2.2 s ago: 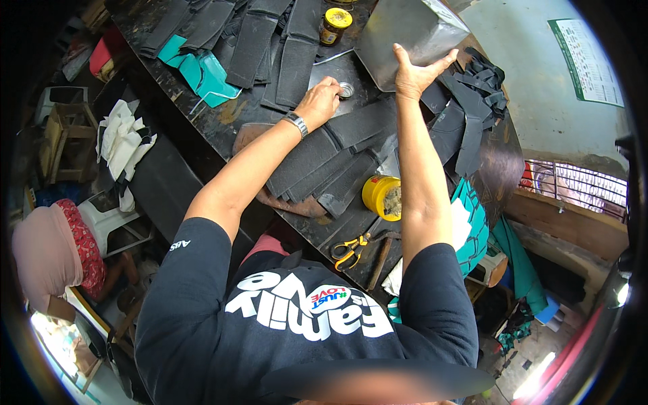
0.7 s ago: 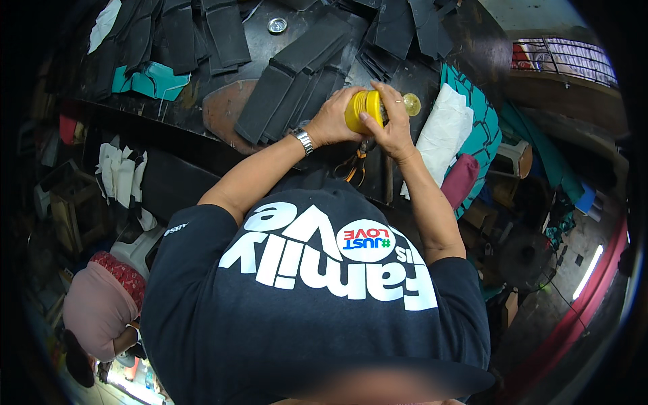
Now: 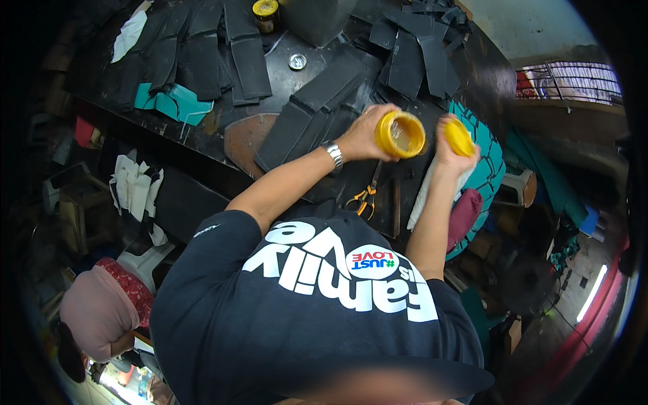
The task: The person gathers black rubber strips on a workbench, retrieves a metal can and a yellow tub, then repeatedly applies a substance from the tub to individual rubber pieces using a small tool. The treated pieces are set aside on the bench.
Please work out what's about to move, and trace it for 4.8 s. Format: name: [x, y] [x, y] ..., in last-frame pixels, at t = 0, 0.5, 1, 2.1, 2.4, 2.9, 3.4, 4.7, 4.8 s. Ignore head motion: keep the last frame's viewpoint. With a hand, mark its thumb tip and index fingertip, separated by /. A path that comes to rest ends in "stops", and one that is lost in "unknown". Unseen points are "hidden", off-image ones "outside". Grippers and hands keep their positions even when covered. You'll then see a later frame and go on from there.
rectangular metal rubber cement can: [316, 18] [316, 18] outside [366, 117] [354, 120] [347, 130] [344, 119] [363, 123] [366, 125]
yellow plastic glue tub: [400, 135] [381, 144] [370, 141] stops
round yellow tub lid: [459, 137] [421, 115] stops
left hand: [394, 159]/[397, 110] [370, 167]/[378, 118] [291, 157]/[288, 138] [226, 103]/[224, 96] [225, 104]/[224, 99] [233, 105]/[231, 104] [227, 104]/[228, 106] stops
right hand: [481, 146]/[462, 119] [407, 96]/[454, 77] [315, 11]/outside [460, 147]/[391, 100] [452, 156]/[387, 102] [439, 162]/[388, 104] [439, 156]/[380, 104] [451, 154]/[402, 93] [450, 157]/[405, 95]

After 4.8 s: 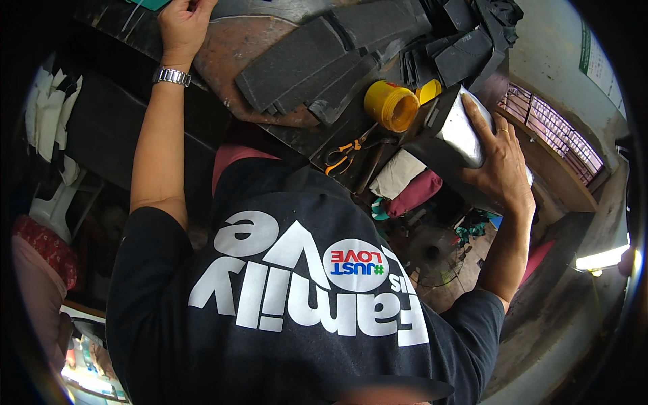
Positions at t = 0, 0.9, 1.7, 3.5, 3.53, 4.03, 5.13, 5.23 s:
rectangular metal rubber cement can: [463, 143] [432, 148] [443, 147] [413, 151] [414, 151] [421, 192] [486, 141] [493, 131]
small round metal cap: outside outside [445, 31] [401, 149] [401, 151] [418, 201] hidden hidden
left hand: outside outside [418, 27]/[418, 23] [406, 151]/[411, 113] [406, 154]/[410, 115] [420, 162]/[417, 135] [464, 163]/[466, 131] [456, 155]/[459, 138]
right hand: [469, 172]/[467, 99] [447, 191]/[480, 135] [446, 185]/[498, 147] [410, 202]/[474, 173] [411, 204]/[473, 173] [424, 229]/[469, 215] [490, 173]/[502, 163] [494, 157]/[514, 153]

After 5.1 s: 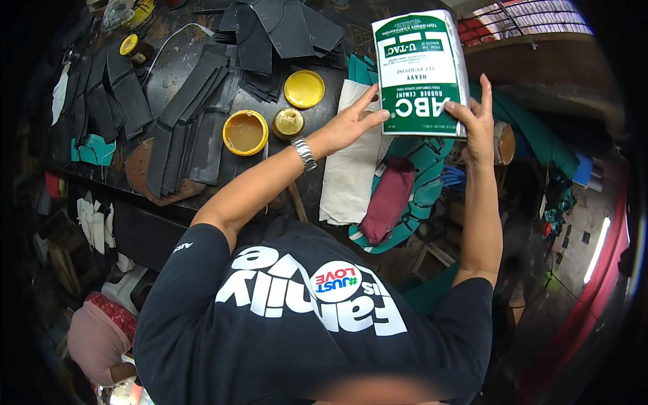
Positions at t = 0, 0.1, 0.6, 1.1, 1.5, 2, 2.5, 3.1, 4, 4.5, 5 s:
rectangular metal rubber cement can: [420, 73] [427, 55] [403, 12] [391, 18] stops
stack of black rubber strips: [182, 119] [182, 119] [182, 119] [182, 119] [182, 119] [182, 119] [182, 119] [183, 122] [154, 166] [120, 199] [101, 191]
black rubber strip with glued edge: [211, 134] [211, 134] [211, 134] [211, 134] [211, 134] [211, 134] [211, 134] [211, 134] [123, 67] [154, 46] [171, 76]
black rubber strip with centre seam: hidden hidden hidden [176, 123] [176, 123] [176, 123] [176, 123] [182, 111] [154, 157] [115, 191] [93, 191]
left hand: [387, 121]/[376, 85] [368, 120]/[371, 99] [188, 169]/[193, 175] [170, 136]/[170, 130] [193, 144]/[192, 131] [159, 123]/[157, 111] [176, 127]/[175, 96] [188, 112]/[184, 79] [164, 166]/[156, 125] [119, 203]/[112, 163] [102, 207]/[84, 169]
right hand: [447, 103]/[473, 79] [442, 80]/[476, 54] [395, 14]/outside [295, 143]/[320, 104] [283, 174]/[314, 140] [282, 175]/[312, 149] [282, 178]/[295, 162] [225, 145]/[246, 118] [153, 24]/[148, 5] [168, 27]/[170, 14] [186, 87]/[193, 74]

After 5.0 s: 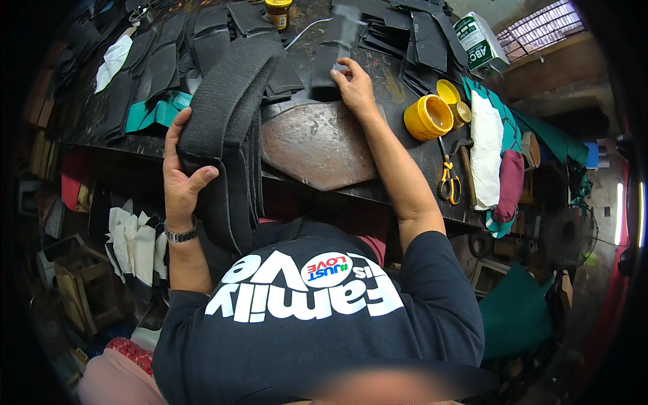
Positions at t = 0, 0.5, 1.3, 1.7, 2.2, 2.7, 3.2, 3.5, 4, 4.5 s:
stack of black rubber strips: [225, 147] [236, 133] [265, 101] [254, 110] [250, 108] [250, 122] stops
black rubber strip with glued edge: [336, 49] [336, 51] [326, 64] [336, 65] [329, 99] stops
black rubber strip with centre seam: [202, 147] [206, 139] [232, 68] [249, 93] [235, 95] [236, 95] [330, 151] [320, 154] stops
left hand: [220, 175]/[188, 113] [223, 163]/[187, 97] [243, 72]/[224, 16] [255, 99]/[248, 68] [237, 101]/[230, 72] [241, 94]/[234, 70] [332, 131]/[352, 109] [322, 140]/[339, 121] [322, 142]/[340, 123] [324, 144]/[335, 125]
right hand: [332, 71]/[337, 61] [315, 73]/[327, 54] [328, 62]/[330, 50] [345, 63]/[347, 55] [402, 101]/[415, 83] [420, 118]/[441, 115] [423, 136]/[409, 151] [398, 146]/[388, 128] [370, 143]/[380, 121] [341, 175]/[347, 146]

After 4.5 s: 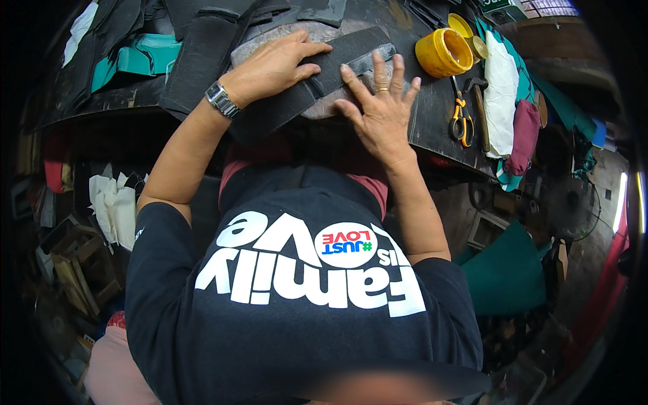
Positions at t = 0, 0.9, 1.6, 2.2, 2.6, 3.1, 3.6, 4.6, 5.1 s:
black rubber strip with centre seam: [312, 85] [313, 98] [317, 99] [316, 101] [317, 101] [315, 102] [316, 102] [315, 103] [351, 56]
left hand: [316, 69]/[328, 47] [312, 85]/[325, 63] [321, 88]/[329, 67] [322, 91]/[331, 71] [319, 92]/[331, 72] [316, 91]/[338, 70] [316, 89]/[337, 73] [313, 91]/[333, 72] [363, 32]/[366, 17]
right hand: [337, 104]/[343, 71] [431, 36]/[459, 45] [446, 50]/[465, 78] [335, 61]/[386, 40] [353, 39]/[373, 21] [382, 70]/[385, 48] [390, 33]/[381, 2] [439, 30]/[442, 10] [434, 47]/[451, 48]

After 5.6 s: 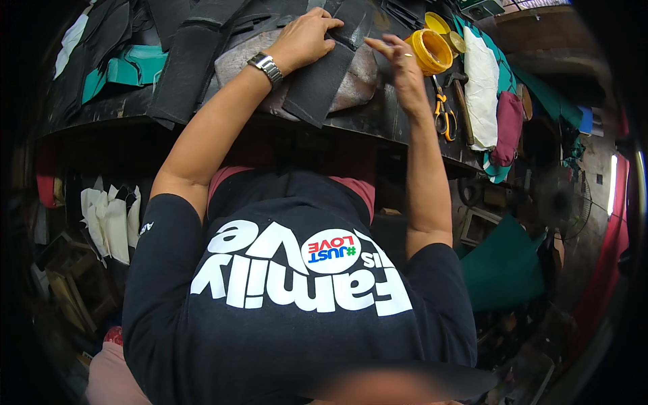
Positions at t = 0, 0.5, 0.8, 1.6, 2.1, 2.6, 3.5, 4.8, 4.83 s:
black rubber strip with centre seam: [334, 51] [330, 51] [331, 51] [345, 38] [344, 38] [343, 40] [342, 40] outside outside
left hand: [331, 40]/[339, 22] [330, 45]/[334, 26] [329, 43]/[335, 26] [340, 46]/[346, 24] [342, 48]/[345, 25] [342, 48]/[344, 27] [341, 47]/[343, 22] outside outside
right hand: [394, 50]/[373, 40] [346, 71]/[345, 43] [335, 101]/[329, 70] [429, 31]/[442, 40] [377, 54]/[364, 46] [363, 66]/[348, 52] [347, 113]/[359, 87] [378, 74]/[413, 59] [378, 74]/[413, 59]

